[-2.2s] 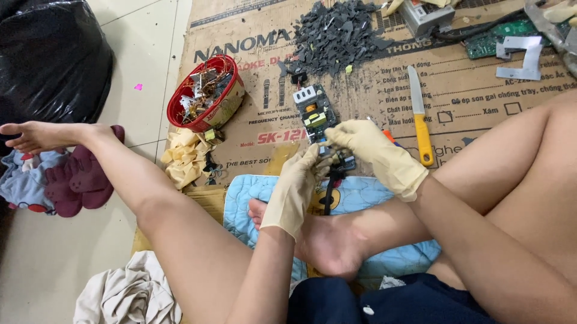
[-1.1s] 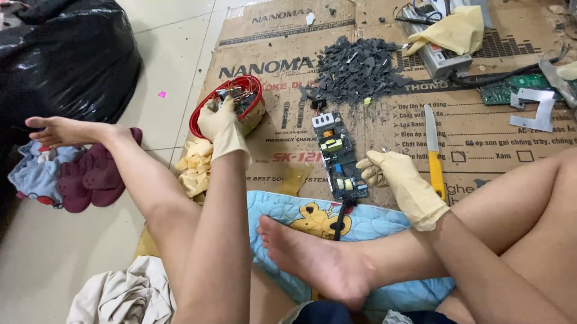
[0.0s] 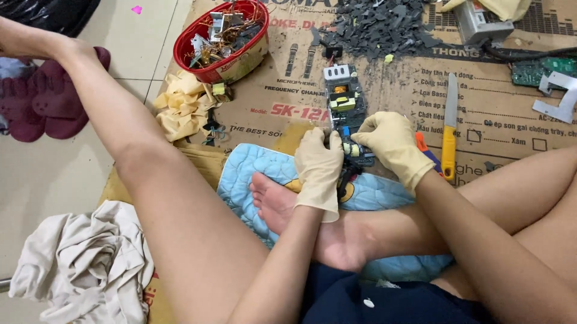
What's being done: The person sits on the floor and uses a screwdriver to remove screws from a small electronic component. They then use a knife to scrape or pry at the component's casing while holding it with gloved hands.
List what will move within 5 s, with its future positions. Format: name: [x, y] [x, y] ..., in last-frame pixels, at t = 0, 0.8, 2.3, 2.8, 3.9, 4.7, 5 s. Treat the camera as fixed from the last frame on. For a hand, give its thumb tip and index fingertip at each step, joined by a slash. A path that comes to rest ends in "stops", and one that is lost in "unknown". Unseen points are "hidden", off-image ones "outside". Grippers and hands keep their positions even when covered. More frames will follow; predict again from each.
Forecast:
orange and blue screwdriver: [422, 146] [422, 146] [398, 146] [390, 155] [390, 152] [381, 154] [380, 145]
left hand: [336, 134]/[329, 138] [335, 135]/[330, 139] [328, 114]/[315, 113] [331, 108]/[320, 92] [333, 102]/[324, 91] [333, 101]/[324, 90] [335, 105]/[327, 94]
right hand: [360, 140]/[359, 138] [357, 140]/[363, 137] [400, 150]/[398, 139] [391, 161]/[390, 145] [393, 161]/[391, 149] [382, 158]/[385, 151] [383, 153]/[384, 145]

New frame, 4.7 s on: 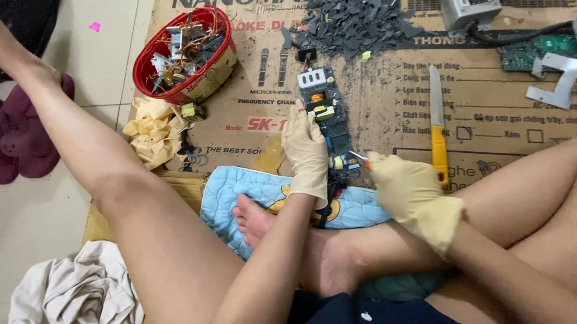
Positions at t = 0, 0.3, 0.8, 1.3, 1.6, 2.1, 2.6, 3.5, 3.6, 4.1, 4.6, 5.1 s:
orange and blue screwdriver: [369, 164] [366, 156] [369, 161] [371, 157] [373, 161] [363, 153] [363, 155] [362, 148] [367, 148] [360, 151] [359, 151] [376, 162]
right hand: [370, 169]/[373, 160] [370, 165]/[371, 155] [368, 168]/[371, 156] [373, 165]/[370, 149] [372, 165]/[371, 162] [364, 157]/[365, 155] [360, 157]/[367, 158] [361, 153]/[364, 154] [364, 153]/[364, 148] [369, 153]/[367, 151] [365, 157]/[365, 158] [378, 168]/[375, 154]

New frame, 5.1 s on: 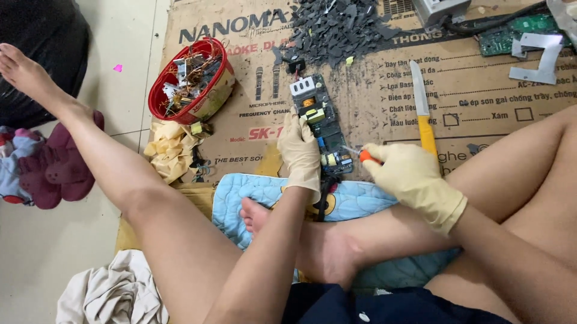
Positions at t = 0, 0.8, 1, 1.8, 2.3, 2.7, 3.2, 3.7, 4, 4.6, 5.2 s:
orange and blue screwdriver: [365, 156] [361, 142] [365, 147] [357, 154] [356, 148] [362, 125] [366, 157] [360, 152] [352, 152] [363, 150] [351, 149]
right hand: [366, 161]/[364, 149] [359, 145]/[363, 145] [365, 154]/[363, 138] [358, 161]/[355, 146] [354, 154]/[357, 139] [347, 140]/[359, 129] [368, 161]/[365, 149] [371, 155]/[359, 144] [360, 155]/[352, 145] [382, 153]/[356, 140] [357, 150]/[363, 146]

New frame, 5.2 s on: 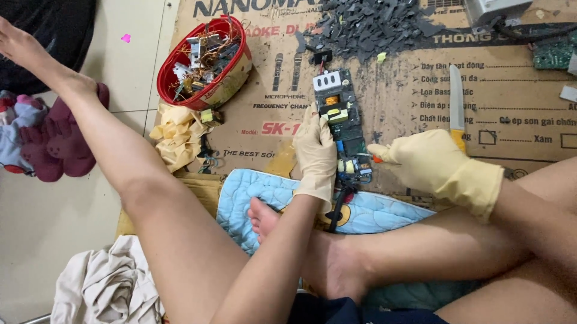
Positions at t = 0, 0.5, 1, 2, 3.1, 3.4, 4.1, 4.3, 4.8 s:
orange and blue screwdriver: [377, 158] [363, 164] [354, 157] [366, 162] [367, 166] [357, 168] [360, 161] [365, 156] [359, 164]
right hand: [384, 161]/[390, 156] [371, 167]/[372, 168] [356, 164]/[364, 159] [367, 163]/[361, 154] [373, 170]/[370, 160] [367, 178]/[368, 164] [363, 166]/[379, 170] [370, 158]/[376, 158] [365, 169]/[373, 172]

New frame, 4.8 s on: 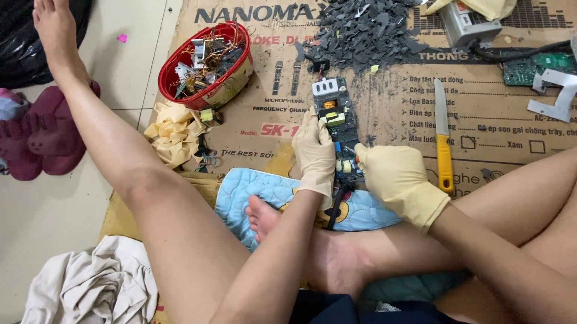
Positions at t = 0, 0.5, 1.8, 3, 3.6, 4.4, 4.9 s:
orange and blue screwdriver: [358, 157] [362, 155] [370, 160] [368, 157] [360, 160] stops
right hand: [364, 162]/[370, 166] [363, 157]/[369, 161] [368, 155]/[371, 157] [366, 155]/[371, 160] [358, 152]/[364, 161] [361, 160]/[368, 169] [362, 159]/[369, 164]

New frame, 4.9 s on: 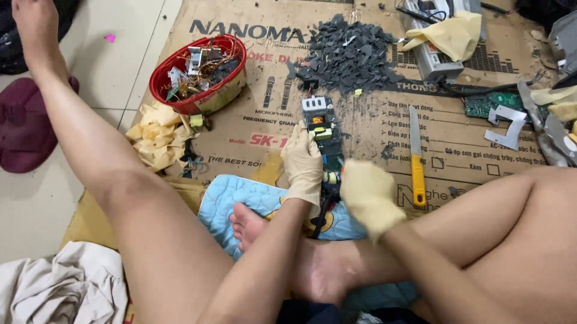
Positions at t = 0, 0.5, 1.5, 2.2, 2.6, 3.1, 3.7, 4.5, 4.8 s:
orange and blue screwdriver: [343, 167] [344, 166] [383, 164] [349, 177] [343, 171] [341, 167] [335, 163] [356, 171] [352, 171]
right hand: [346, 170]/[351, 176] [345, 168]/[349, 174] [382, 166]/[387, 161] [348, 177]/[354, 185] [340, 168]/[348, 180] [340, 165]/[347, 176] [334, 161]/[340, 172] [352, 170]/[355, 169] [351, 171]/[354, 167]

